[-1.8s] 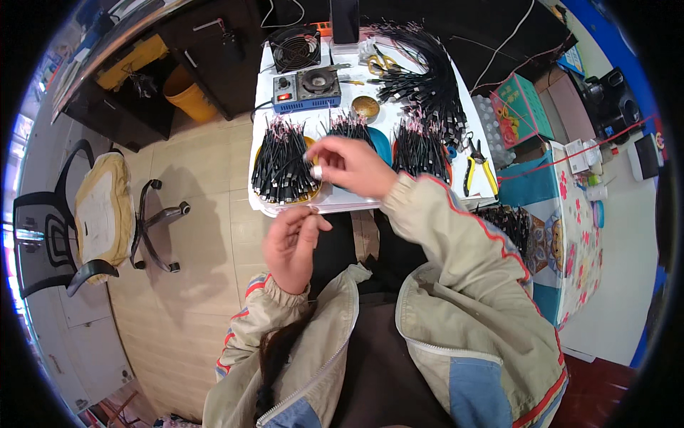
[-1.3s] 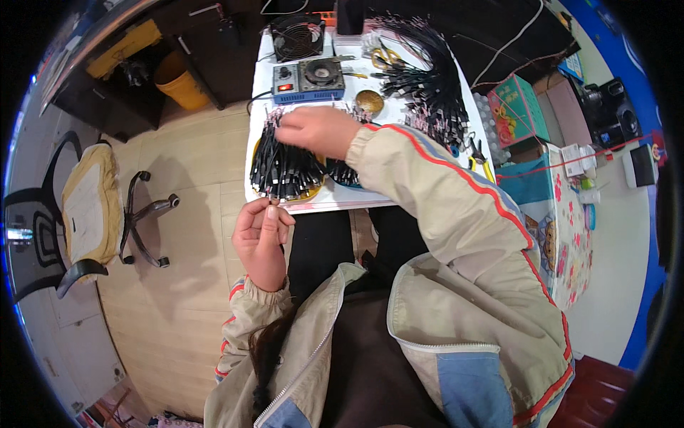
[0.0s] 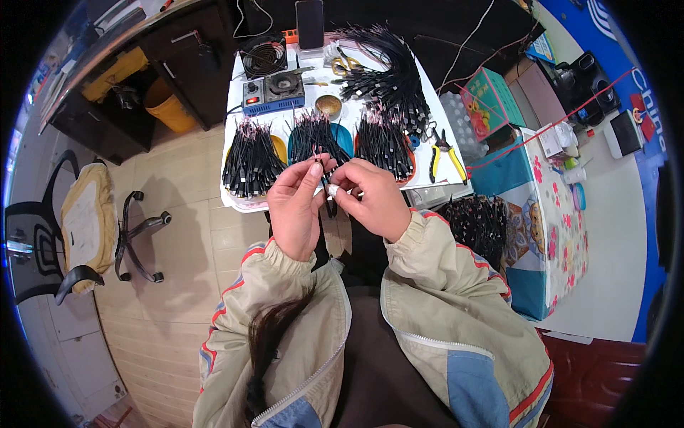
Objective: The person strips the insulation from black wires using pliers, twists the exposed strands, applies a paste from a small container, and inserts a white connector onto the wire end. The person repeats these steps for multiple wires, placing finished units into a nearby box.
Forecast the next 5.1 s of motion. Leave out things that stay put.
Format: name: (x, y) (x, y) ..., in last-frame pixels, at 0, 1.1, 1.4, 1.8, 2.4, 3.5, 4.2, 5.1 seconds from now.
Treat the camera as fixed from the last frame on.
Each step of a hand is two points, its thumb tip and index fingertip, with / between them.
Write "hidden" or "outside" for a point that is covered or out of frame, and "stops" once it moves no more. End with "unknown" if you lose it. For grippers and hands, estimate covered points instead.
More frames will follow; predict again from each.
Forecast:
black cable bunch with stripped ends: (324, 182) (344, 194) (349, 201) (342, 191) (353, 175) (383, 198) (371, 216) (333, 217)
left hand: (313, 167)/(318, 160) (337, 194)/(344, 191) (344, 206)/(354, 200) (341, 194)/(349, 192) (347, 152)/(359, 150) (378, 198)/(387, 196) (371, 225)/(377, 222) (329, 216)/(334, 219)
right hand: (335, 191)/(339, 183) (356, 181)/(349, 175) (360, 190)/(349, 187) (394, 140)/(401, 138) (373, 180)/(377, 175) (398, 193)/(395, 187) (383, 214)/(374, 211) (356, 240)/(359, 244)

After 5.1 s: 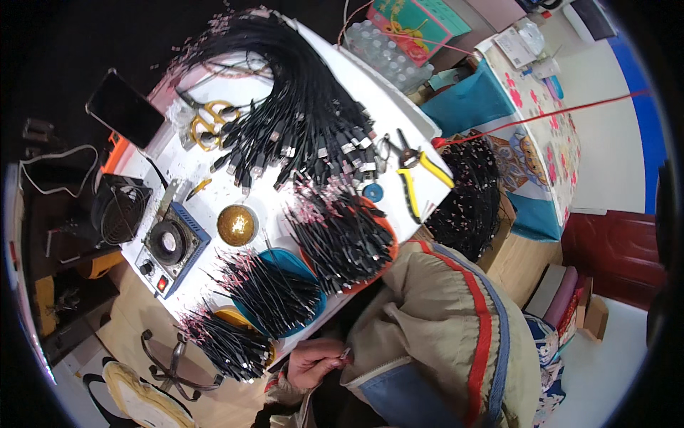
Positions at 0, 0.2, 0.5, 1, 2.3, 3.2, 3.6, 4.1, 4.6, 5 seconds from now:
black cable bunch with stripped ends: (343, 356) (339, 361) (386, 343) (409, 317) (462, 326) (462, 329) (452, 339) (429, 329) (433, 326) (421, 315)
white foam box: hidden hidden hidden hidden (500, 396) (477, 420) (463, 385) (547, 319) (557, 276) (541, 244)
left hand: (341, 362)/(346, 356) (339, 367)/(341, 361) (387, 350)/(385, 345) (406, 328)/(411, 320) (460, 332)/(457, 332) (461, 335)/(454, 334) (449, 345)/(446, 343) (423, 336)/(424, 333) (428, 331)/(430, 330) (417, 322)/(420, 319)
right hand: (349, 248)/(353, 247) (343, 247)/(347, 246) (339, 240)/(340, 238) (354, 229)/(353, 230) (423, 287)/(426, 284) (437, 294)/(442, 295) (453, 334)/(450, 344) (499, 309)/(509, 306) (495, 316)/(511, 306) (503, 278)/(514, 249)

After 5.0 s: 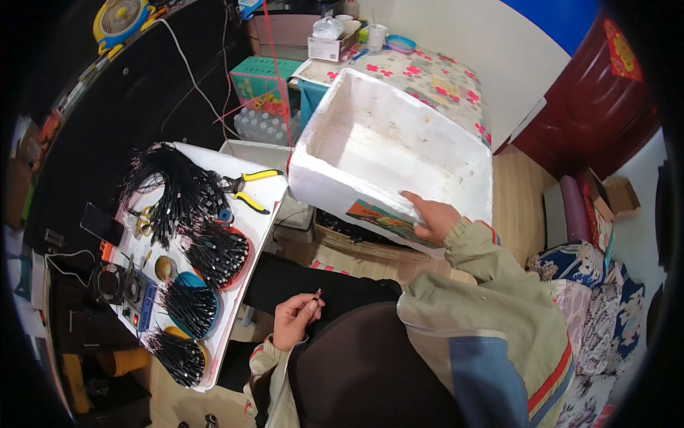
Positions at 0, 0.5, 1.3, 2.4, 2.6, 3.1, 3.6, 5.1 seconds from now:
black cable bunch with stripped ends: (317, 296) (300, 280) (207, 334) (211, 333) (193, 310) (178, 342) (170, 373) (203, 342)
white foam box: (393, 163) (388, 159) (384, 147) stops
left hand: (315, 303)/(322, 302) (299, 286)/(307, 285) (208, 336)/(214, 332) (212, 336)/(219, 329) (191, 315)/(196, 301) (178, 345)/(183, 335) (173, 372)/(170, 362) (204, 349)/(203, 336)
right hand: (420, 226)/(406, 193) (402, 235)/(388, 206) (223, 162)/(232, 161) (172, 156)/(179, 160) (220, 269)/(218, 258) (231, 303)/(224, 294) (176, 359)/(167, 359) (205, 326)/(197, 328)

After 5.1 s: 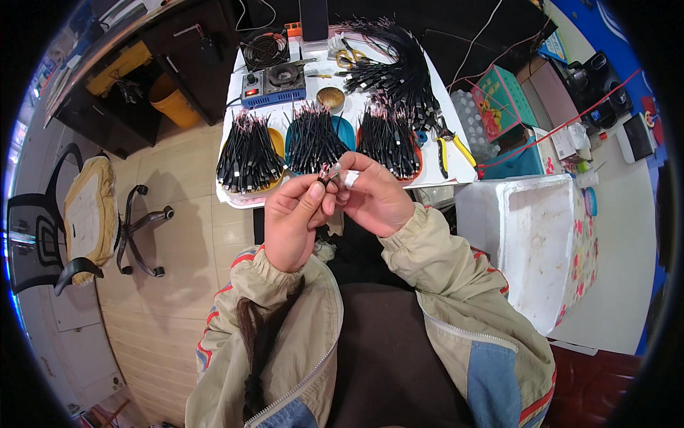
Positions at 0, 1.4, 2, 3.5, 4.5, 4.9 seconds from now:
black cable bunch with stripped ends: (324, 182) (343, 199) (341, 203) (341, 217) (350, 224) (348, 225)
left hand: (315, 187)/(330, 178) (337, 203)/(351, 201) (339, 208)/(350, 217) (339, 226)/(343, 225) (347, 232)/(350, 224) (345, 238)/(349, 232)
right hand: (350, 176)/(337, 168) (343, 186)/(335, 176) (340, 187)/(333, 178) (362, 213)/(360, 198) (361, 226)/(358, 218) (370, 222)/(361, 210)

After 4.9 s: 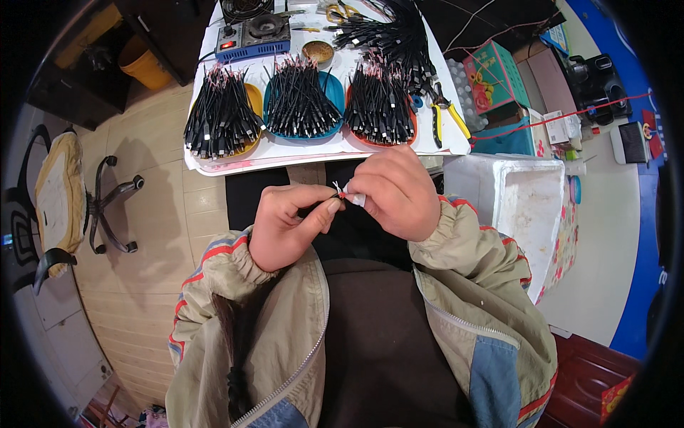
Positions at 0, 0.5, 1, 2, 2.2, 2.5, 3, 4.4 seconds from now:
black cable bunch with stripped ends: (338, 197) (340, 203) (334, 213) (322, 201) (326, 208) (324, 207) (332, 204) (330, 202)
left hand: (334, 212)/(338, 206) (334, 206)/(344, 218) (328, 218)/(336, 227) (310, 202)/(318, 194) (313, 207)/(323, 202) (328, 213)/(328, 204) (328, 204)/(333, 197) (329, 208)/(334, 197)
right hand: (363, 194)/(356, 181) (359, 204)/(358, 193) (352, 217)/(344, 193) (350, 202)/(349, 178) (347, 207)/(343, 194) (349, 205)/(346, 213) (351, 205)/(353, 193) (352, 208)/(352, 197)

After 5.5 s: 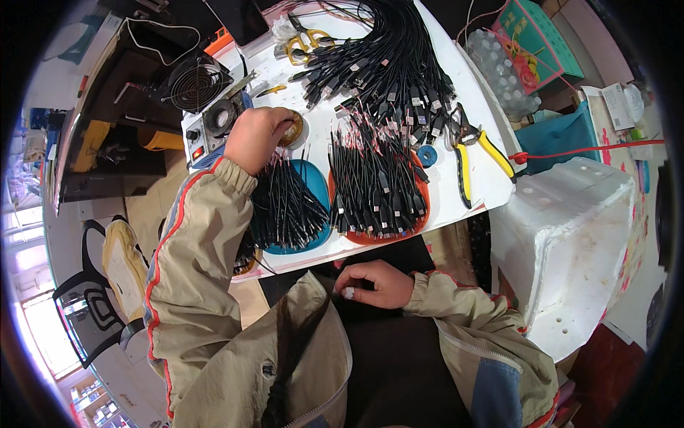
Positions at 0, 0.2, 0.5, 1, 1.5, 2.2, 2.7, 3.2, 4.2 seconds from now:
black cable bunch with stripped ends: (267, 267) (267, 268) (265, 268) (267, 266) (269, 266) (270, 263) (281, 360) hidden hidden
left hand: (288, 127)/(291, 118) (292, 124)/(295, 116) (278, 121)/(277, 117) (208, 128)/(207, 123) (213, 118)/(212, 113) (212, 116)/(211, 112) (271, 375)/(266, 370) (391, 362)/(410, 294) (324, 292)/(339, 278)
right hand: (346, 293)/(338, 290) (346, 295)/(337, 291) (345, 296)/(338, 293) (348, 293)/(343, 290) (348, 286)/(343, 285) (349, 283)/(344, 282) (303, 336)/(288, 305) unknown

